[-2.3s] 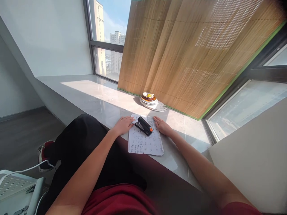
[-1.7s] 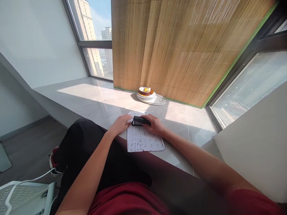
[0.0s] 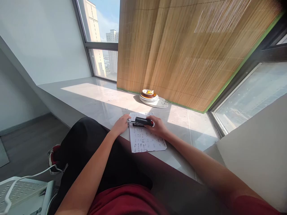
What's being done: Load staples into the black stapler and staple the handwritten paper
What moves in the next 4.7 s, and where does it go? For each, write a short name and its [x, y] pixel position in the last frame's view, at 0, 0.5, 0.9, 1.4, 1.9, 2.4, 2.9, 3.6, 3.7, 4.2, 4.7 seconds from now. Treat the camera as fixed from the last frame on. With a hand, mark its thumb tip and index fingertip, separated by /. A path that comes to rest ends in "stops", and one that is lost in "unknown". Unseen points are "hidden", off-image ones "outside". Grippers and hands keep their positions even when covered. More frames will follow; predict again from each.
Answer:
black stapler with orange button: [143, 122] [142, 121] [147, 117] [144, 122] stops
left hand: [126, 122]/[132, 118] [130, 114]/[133, 115] [127, 116]/[128, 114] [142, 121]/[137, 118] [145, 125]/[141, 117] [126, 112]/[128, 110] [123, 115]/[127, 115] [127, 114]/[129, 117] [128, 116]/[130, 116] [133, 121]/[135, 120] [133, 121]/[135, 120]
right hand: [145, 125]/[145, 120] [147, 129]/[141, 129] [148, 120]/[148, 118] [143, 128]/[140, 122] [147, 123]/[145, 124] [160, 116]/[159, 116] [159, 117]/[157, 117] [145, 125]/[143, 118] stops

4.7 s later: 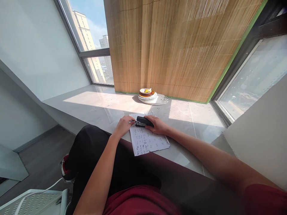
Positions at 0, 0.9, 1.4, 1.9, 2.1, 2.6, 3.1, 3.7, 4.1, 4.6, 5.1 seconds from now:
black stapler with orange button: [144, 122] [146, 126] [158, 113] [159, 119] [158, 119] [156, 118] [150, 121] [149, 121] [148, 122] [147, 122] [155, 115]
handwritten white paper: [148, 136] [148, 136] [147, 135] [140, 136] [139, 136] stops
left hand: [134, 122]/[136, 121] [140, 130]/[139, 126] [139, 129]/[142, 124] [145, 130]/[147, 123] [144, 130]/[147, 124] [143, 131]/[150, 126] stops
right hand: [146, 127]/[142, 119] [149, 129]/[144, 124] [159, 115]/[156, 110] [161, 120]/[157, 116] [158, 121]/[155, 117] [158, 119]/[153, 113] [153, 119]/[147, 115] [153, 120]/[146, 116] [153, 120]/[146, 116] [152, 121]/[144, 118] [159, 114]/[157, 107]

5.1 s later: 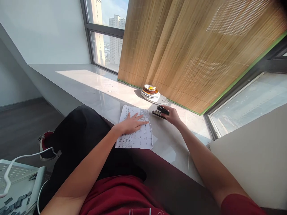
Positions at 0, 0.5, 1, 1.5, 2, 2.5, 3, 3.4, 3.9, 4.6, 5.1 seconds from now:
black stapler with orange button: [161, 112] [131, 113] [134, 114] [134, 114] [134, 114] [134, 114] [134, 114] [134, 114] [143, 115] [141, 116] [141, 116]
handwritten white paper: [135, 128] [135, 129] [159, 137] [139, 125] [134, 126] [141, 128] stops
left hand: [142, 125]/[149, 122] [115, 104]/[118, 108] [116, 105]/[119, 109] [109, 103]/[114, 107] [112, 104]/[116, 108] [129, 119]/[132, 116] [129, 119]/[131, 116] [129, 119]/[131, 116] [129, 120]/[129, 114] stops
right hand: [159, 113]/[159, 106] [133, 116]/[133, 110] [163, 110]/[160, 112] [134, 106]/[133, 104] [130, 108]/[129, 102] [137, 107]/[134, 105] [150, 117]/[148, 111] [153, 112]/[150, 112] [146, 117]/[143, 112] [149, 113]/[149, 116] [160, 110]/[153, 110]

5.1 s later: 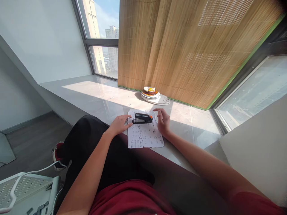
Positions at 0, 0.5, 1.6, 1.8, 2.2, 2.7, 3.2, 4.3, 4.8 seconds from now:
left hand: [132, 123]/[132, 118] [132, 123]/[132, 118] [132, 123]/[132, 117] [132, 123]/[131, 114] [126, 111]/[131, 114] [120, 109]/[121, 108] [144, 123]/[142, 122] [129, 121]/[131, 117] [132, 124]/[136, 117]
right hand: [160, 111]/[154, 112] [155, 112]/[155, 120] [143, 121]/[148, 118] [144, 120]/[150, 120] [142, 128]/[143, 132] [143, 120]/[151, 122] [139, 126]/[137, 122] [161, 112]/[159, 112] [158, 114]/[156, 113]

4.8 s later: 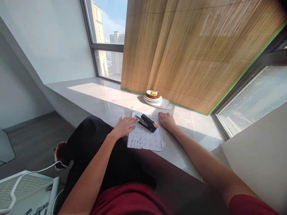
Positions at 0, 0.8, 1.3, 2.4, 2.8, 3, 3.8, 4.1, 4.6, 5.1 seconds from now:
black stapler with orange button: [148, 123] [148, 123] [147, 122] [146, 123] [146, 124] [146, 123] [147, 123] [148, 122] [146, 126] [164, 114]
left hand: [135, 126]/[138, 119] [131, 111]/[133, 110] [129, 117]/[131, 117] [135, 120]/[137, 119] [135, 121]/[137, 121] [135, 121]/[137, 121] [135, 122]/[136, 121] [134, 121]/[135, 120] [142, 127]/[142, 123] [139, 127]/[140, 126]
right hand: [160, 117]/[158, 117] [160, 115]/[157, 115] [147, 122]/[147, 118] [148, 125]/[146, 119] [148, 125]/[146, 119] [148, 125]/[146, 119] [149, 124]/[147, 118] [151, 122]/[148, 118] [149, 126]/[145, 122] [164, 114]/[163, 110]

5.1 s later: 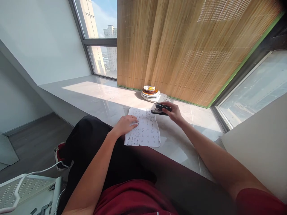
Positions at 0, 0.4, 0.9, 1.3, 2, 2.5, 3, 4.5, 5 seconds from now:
black stapler with orange button: [162, 109] [160, 115] [154, 117] [152, 116] [152, 117] [152, 117] [151, 117] [149, 122] [165, 123]
handwritten white paper: [143, 128] [138, 131] [136, 131] [136, 131] [135, 131] [135, 131] [136, 131] [145, 130] [163, 131]
left hand: [137, 124]/[138, 123] [142, 128]/[145, 123] [140, 129]/[148, 122] [141, 129]/[149, 122] [141, 129]/[149, 122] [141, 129]/[149, 122] [142, 129]/[149, 122] [119, 117]/[123, 113] [118, 117]/[122, 114]
right hand: [162, 109]/[160, 105] [160, 114]/[157, 111] [154, 117]/[150, 112] [154, 116]/[147, 112] [153, 116]/[146, 113] [153, 117]/[146, 113] [153, 117]/[145, 114] [146, 125]/[149, 124] [158, 111]/[159, 110]

